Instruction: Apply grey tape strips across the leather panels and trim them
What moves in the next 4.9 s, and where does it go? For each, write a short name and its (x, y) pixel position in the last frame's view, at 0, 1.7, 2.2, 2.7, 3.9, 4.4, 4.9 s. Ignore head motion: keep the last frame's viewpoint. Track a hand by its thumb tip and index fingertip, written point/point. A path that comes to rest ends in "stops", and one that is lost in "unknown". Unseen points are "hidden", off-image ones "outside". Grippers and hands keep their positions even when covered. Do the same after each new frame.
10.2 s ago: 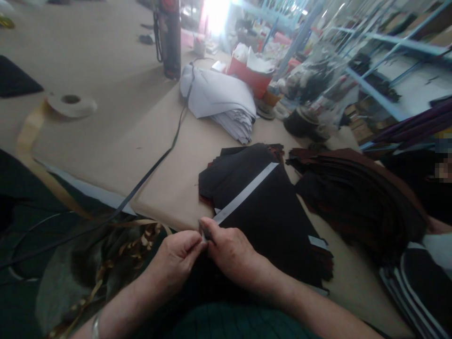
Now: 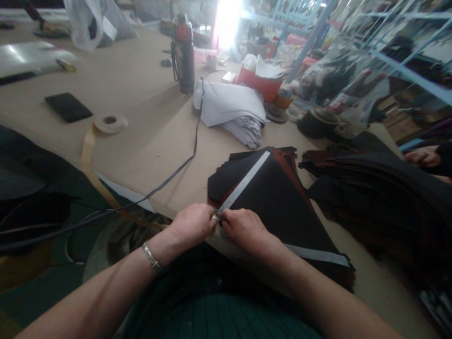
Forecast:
black leather panel: (275, 204) (272, 200) outside outside hidden hidden outside
reddish-brown leather panel: hidden hidden (276, 194) (276, 194) (275, 208) (322, 162) (399, 86)
grey tape with paper backing: (216, 218) hidden hidden hidden (231, 216) (235, 212) (234, 211)
right hand: (227, 221)/(225, 224) (288, 178)/(287, 176) outside outside (276, 164)/(272, 167) unknown

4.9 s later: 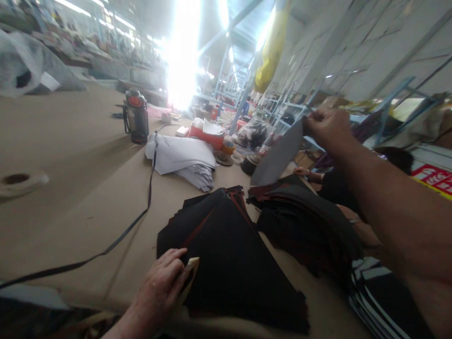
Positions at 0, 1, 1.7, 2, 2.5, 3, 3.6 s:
grey tape with paper backing: (190, 273) (211, 316) (212, 315) (236, 287) (239, 271) (239, 273) (235, 274)
small black thread snips: hidden (241, 277) (223, 292) (284, 255) (287, 259) (285, 261) (268, 258)
left hand: (184, 270)/(181, 281) (219, 316)/(195, 336) (222, 321)/outside (210, 307)/(186, 332) (220, 274)/(194, 289) (218, 275)/(198, 285) (214, 275)/(197, 287)
right hand: (304, 121)/(304, 124) (237, 284)/(235, 284) (218, 308)/(223, 312) (273, 264)/(277, 269) (279, 267)/(280, 270) (279, 269)/(279, 272) (263, 265)/(266, 273)

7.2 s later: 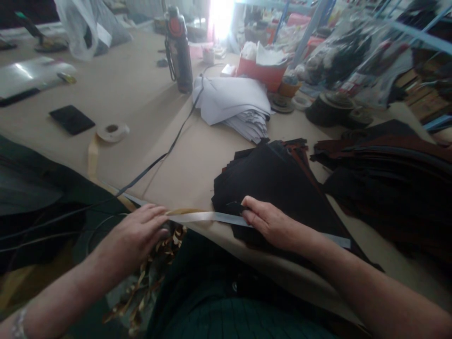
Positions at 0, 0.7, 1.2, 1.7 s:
grey tape with paper backing: (201, 217) (213, 217) (213, 214) (228, 235)
small black thread snips: (241, 204) (221, 213) (219, 211) hidden
left hand: (164, 227)/(171, 220) (210, 214)/(201, 215) (208, 210)/(204, 217) (226, 246)/(214, 245)
right hand: (241, 212)/(241, 219) (225, 223)/(217, 214) (224, 221)/(217, 212) (217, 224)/(214, 205)

